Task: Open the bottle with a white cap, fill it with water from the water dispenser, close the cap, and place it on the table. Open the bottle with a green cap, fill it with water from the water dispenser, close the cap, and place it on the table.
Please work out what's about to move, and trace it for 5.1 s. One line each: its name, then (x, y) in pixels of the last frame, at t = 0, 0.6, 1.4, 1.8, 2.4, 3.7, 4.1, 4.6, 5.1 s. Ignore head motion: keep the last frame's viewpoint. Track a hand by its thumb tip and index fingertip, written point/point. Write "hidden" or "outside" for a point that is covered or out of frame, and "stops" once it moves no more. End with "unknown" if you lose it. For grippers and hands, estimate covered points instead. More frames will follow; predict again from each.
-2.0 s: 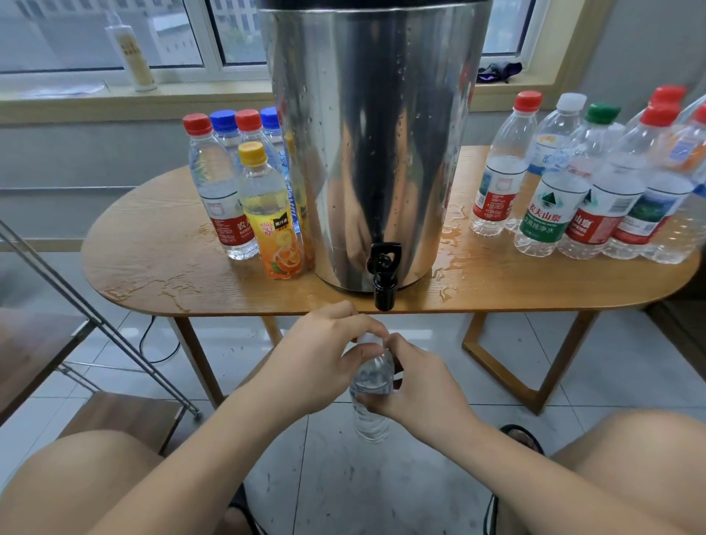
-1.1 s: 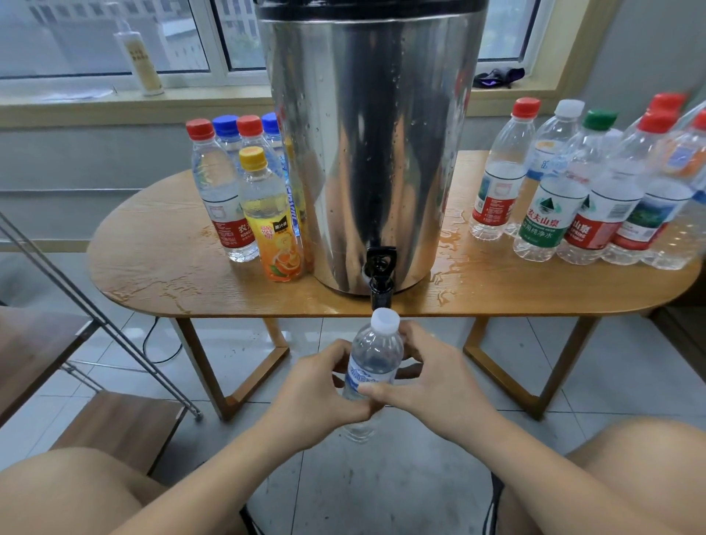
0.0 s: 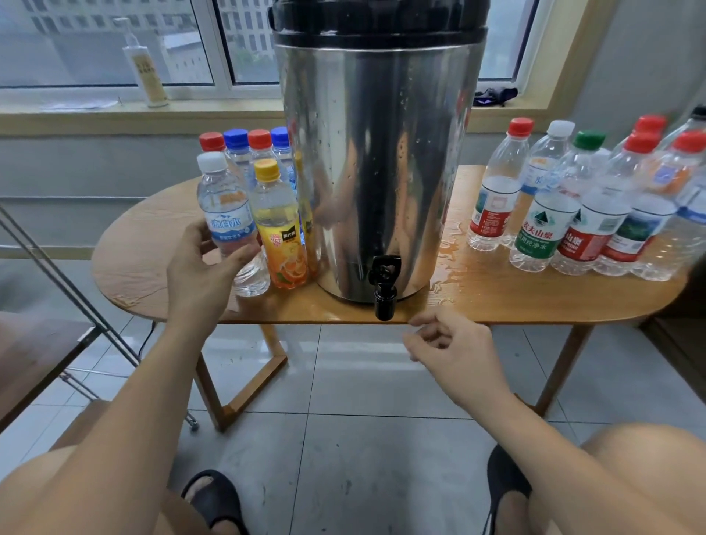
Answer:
clear bottle with green label: (554, 211) (554, 211) (539, 215) (462, 278) (399, 403) (401, 404) (396, 402) (391, 395) (388, 384)
green bottle cap: (589, 140) (589, 140) (559, 149) (486, 203) (388, 340) (363, 351) (320, 309) (316, 304) hidden
left hand: (257, 244)/(224, 217) (256, 264)/(215, 241) (330, 335)/(329, 322) (360, 358)/(359, 342) (373, 364)/(384, 332) (370, 364)/(371, 343) (331, 321)/(325, 300) (341, 300)/(333, 286) (383, 263)/(381, 282)
right hand: (403, 331)/(411, 326) (529, 205)/(564, 186) (519, 193)/(562, 170) (448, 263)/(478, 227) (374, 388)/(385, 354) (364, 398)/(372, 349) (370, 386)/(384, 350) (371, 378)/(390, 351) (369, 368)/(388, 338)

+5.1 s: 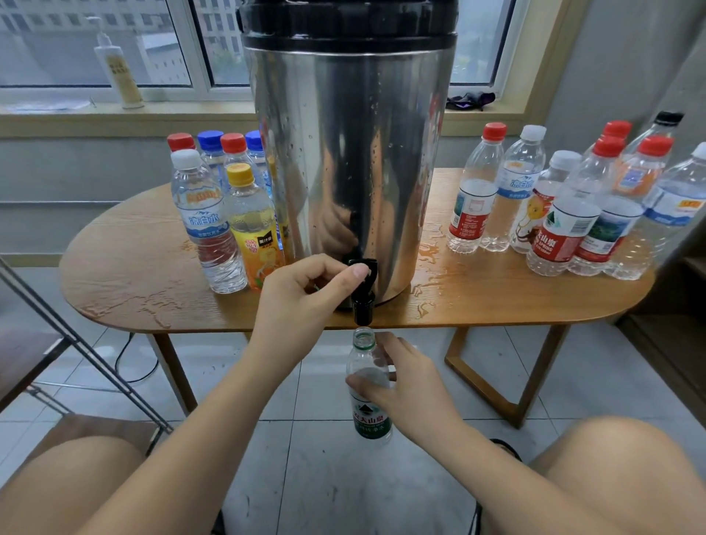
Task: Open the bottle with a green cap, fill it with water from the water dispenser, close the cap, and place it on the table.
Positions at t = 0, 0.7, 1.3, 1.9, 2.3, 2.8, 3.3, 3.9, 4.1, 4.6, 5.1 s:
left hand: (359, 268)/(358, 287) (355, 252)/(346, 292) stops

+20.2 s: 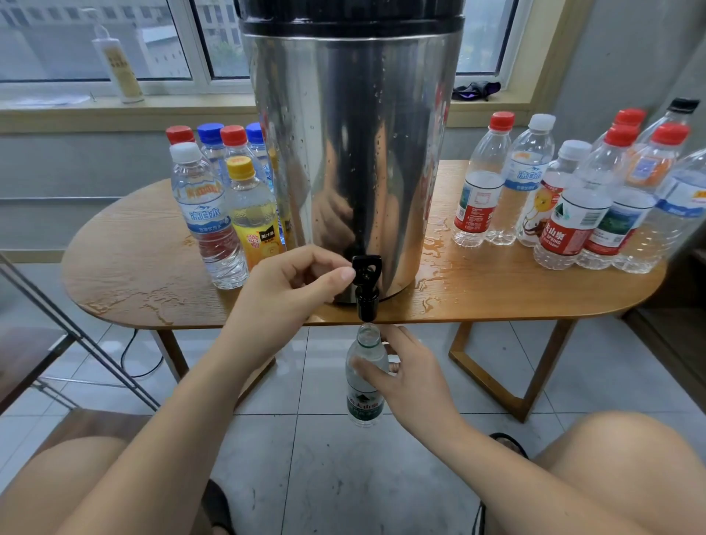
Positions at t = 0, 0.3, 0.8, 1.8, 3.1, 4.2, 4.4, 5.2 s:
clear bottle with green label: (366, 376) (363, 379) (359, 388) (350, 401) (350, 399) (361, 394) (356, 403) (352, 377)
green bottle cap: hidden (298, 311) (297, 311) (355, 352) (356, 353) (355, 348) (353, 351) (368, 304)
left hand: (346, 271)/(349, 274) (294, 289)/(292, 277) (307, 320)/(306, 301) (358, 365)/(364, 339) (375, 366)/(358, 340) (363, 360)/(356, 341) (360, 365)/(355, 339) (359, 411)/(349, 354)
right hand: (357, 357)/(365, 330) (355, 357)/(362, 333) (351, 370)/(356, 348) (345, 380)/(347, 358) (347, 376)/(349, 358) (331, 393)/(355, 355) (336, 401)/(346, 361) (338, 361)/(352, 328)

